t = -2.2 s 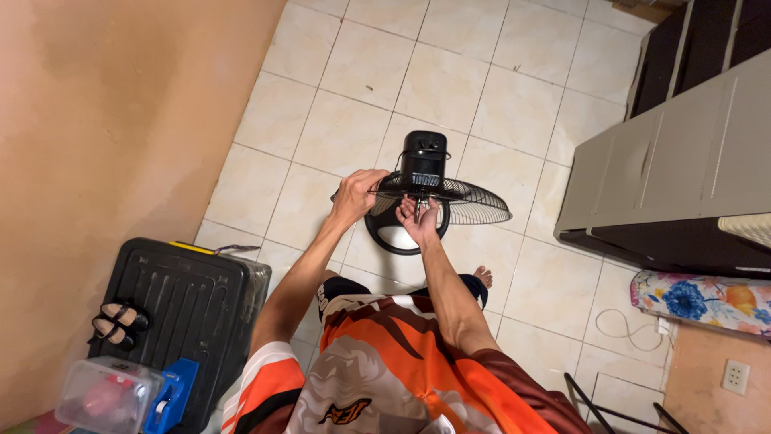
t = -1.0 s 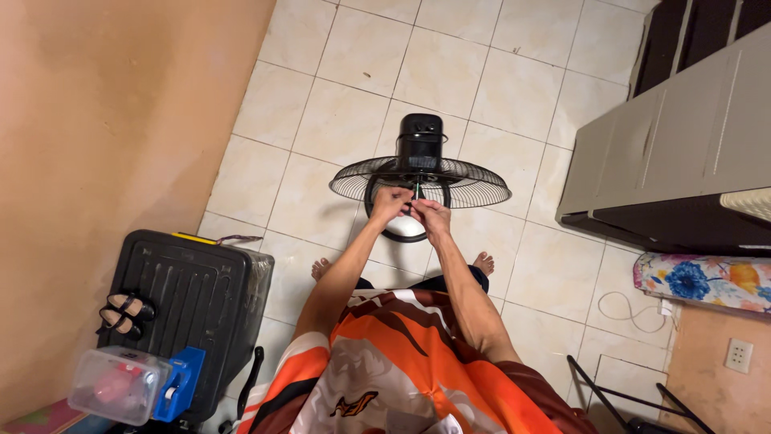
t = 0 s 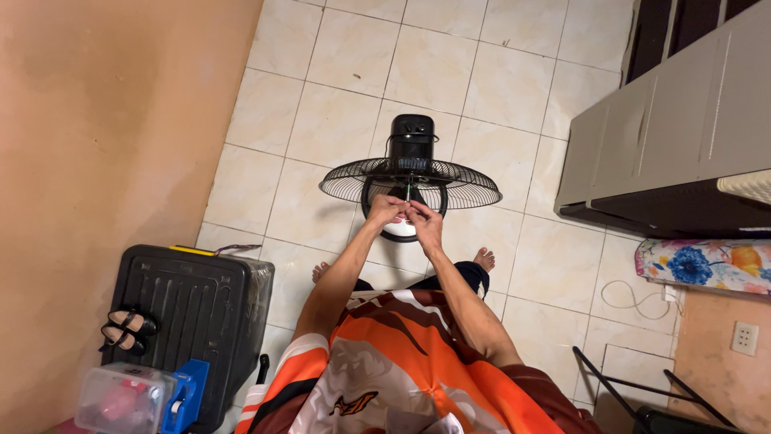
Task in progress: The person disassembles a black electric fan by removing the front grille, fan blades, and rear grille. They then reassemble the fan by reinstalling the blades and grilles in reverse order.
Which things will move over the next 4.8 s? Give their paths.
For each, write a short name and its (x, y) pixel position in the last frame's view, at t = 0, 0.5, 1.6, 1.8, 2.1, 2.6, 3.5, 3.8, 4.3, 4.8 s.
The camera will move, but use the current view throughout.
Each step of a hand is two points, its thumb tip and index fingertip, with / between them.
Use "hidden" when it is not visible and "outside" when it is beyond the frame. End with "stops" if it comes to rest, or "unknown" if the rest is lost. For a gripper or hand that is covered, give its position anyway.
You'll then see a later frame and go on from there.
left hand: (409, 202)/(409, 205) (406, 201)/(407, 203) (570, 338)/(570, 331) (666, 413)/(674, 405) outside outside outside outside outside outside
right hand: (409, 210)/(409, 202) (408, 208)/(406, 208) (531, 306)/(525, 292) (613, 381)/(616, 367) outside outside outside outside outside outside

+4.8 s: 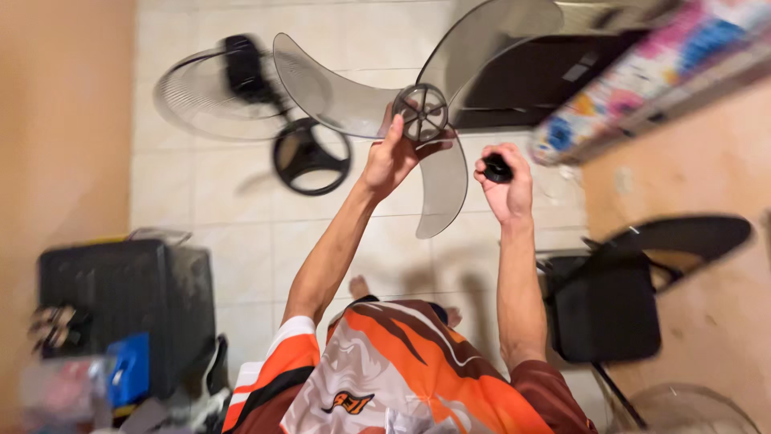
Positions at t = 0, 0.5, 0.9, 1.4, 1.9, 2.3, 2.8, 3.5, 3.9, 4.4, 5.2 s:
translucent grey three-blade fan propeller: (420, 113) outside outside outside outside outside outside outside (132, 25) (179, 81) (176, 45)
round black blade cap: (496, 168) (324, 66) (264, 15) outside outside outside outside (215, 12) (292, 116) hidden hidden
left hand: (396, 116)/(417, 104) (202, 45)/(178, 6) (123, 5)/outside outside outside outside outside (161, 1)/outside (215, 101)/(208, 83) (236, 141)/(235, 122) (229, 105)/(228, 87)
right hand: (508, 149)/(499, 150) (309, 61)/(308, 59) (247, 17)/(249, 15) outside outside outside outside outside (282, 118)/(282, 117) (252, 89)/(263, 100) (240, 86)/(249, 94)

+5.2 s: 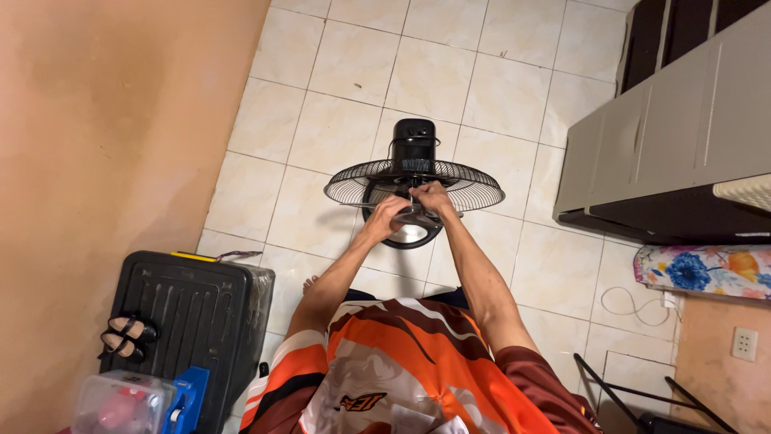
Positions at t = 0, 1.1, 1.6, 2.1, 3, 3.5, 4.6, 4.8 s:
left hand: (402, 220)/(409, 204) (409, 222)/(409, 205) (409, 217)/(410, 196) (405, 219)/(408, 193) (396, 200)/(404, 190) (415, 192)/(413, 192) (411, 185)/(416, 189) (410, 185)/(415, 187)
right hand: (409, 189)/(413, 194) (408, 190)/(414, 193) (414, 194)/(412, 192) (424, 213)/(414, 193) stops

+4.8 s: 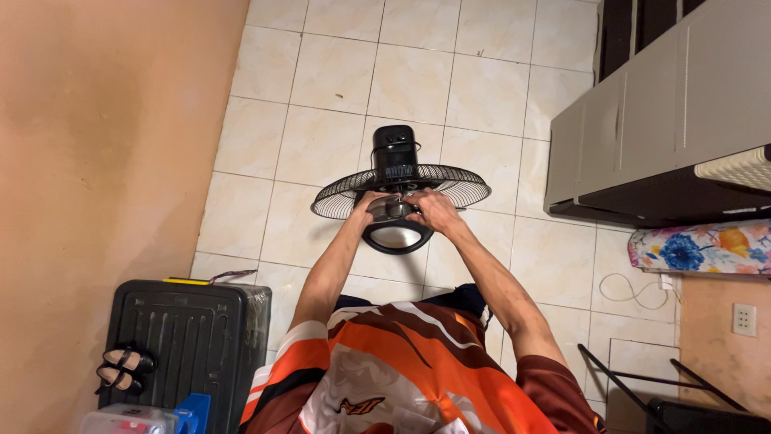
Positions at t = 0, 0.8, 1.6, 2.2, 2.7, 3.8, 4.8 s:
round black blade cap: hidden hidden hidden (413, 243) (398, 220) stops
left hand: (399, 192)/(403, 193) (378, 192)/(385, 194) (398, 205)/(400, 210) (396, 214)/(396, 216) (401, 229)/(402, 214) (396, 221)/(390, 208) (396, 223)/(397, 209)
right hand: (409, 220)/(406, 199) (406, 218)/(405, 198) (400, 208)/(396, 187) (415, 228)/(413, 227) (409, 208)/(398, 213) (403, 217)/(407, 207) (402, 218)/(406, 211)

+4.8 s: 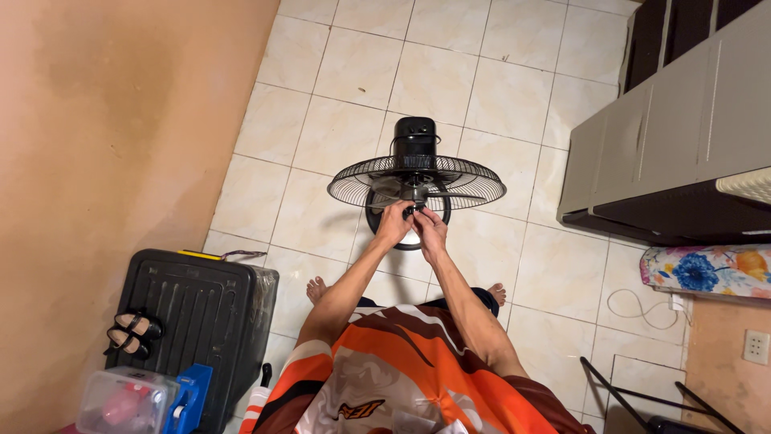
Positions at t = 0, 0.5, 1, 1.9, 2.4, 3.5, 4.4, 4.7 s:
left hand: (411, 216)/(413, 202) (415, 218)/(405, 212) (415, 208)/(413, 216) (408, 205)/(413, 211) (407, 205)/(396, 204) (390, 207)/(394, 211) (414, 203)/(407, 204) (408, 203)/(398, 201)
right hand: (416, 211)/(421, 206) (417, 210)/(424, 205) (422, 215)/(424, 204) (418, 206)/(408, 209) (410, 210)/(411, 207) (413, 208)/(409, 206) (417, 214)/(414, 194) (404, 212)/(408, 196)

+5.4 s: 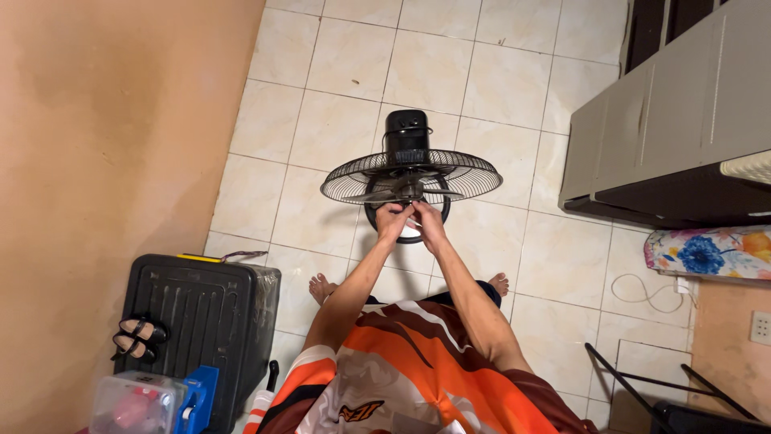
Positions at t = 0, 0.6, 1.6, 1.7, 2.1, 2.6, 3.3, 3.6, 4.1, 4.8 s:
left hand: (414, 205)/(401, 208) (406, 201)/(411, 209) (410, 202)/(417, 207) (412, 200)/(411, 205) (413, 201)/(417, 209) (408, 202)/(410, 210) (404, 196)/(403, 201) stops
right hand: (416, 200)/(410, 201) (417, 190)/(410, 197) (409, 192)/(414, 196) (409, 192)/(412, 196) (420, 194)/(413, 200) (420, 191)/(404, 200) (412, 201)/(408, 203) (414, 210)/(420, 200) (422, 213)/(428, 201) (413, 216)/(412, 204)

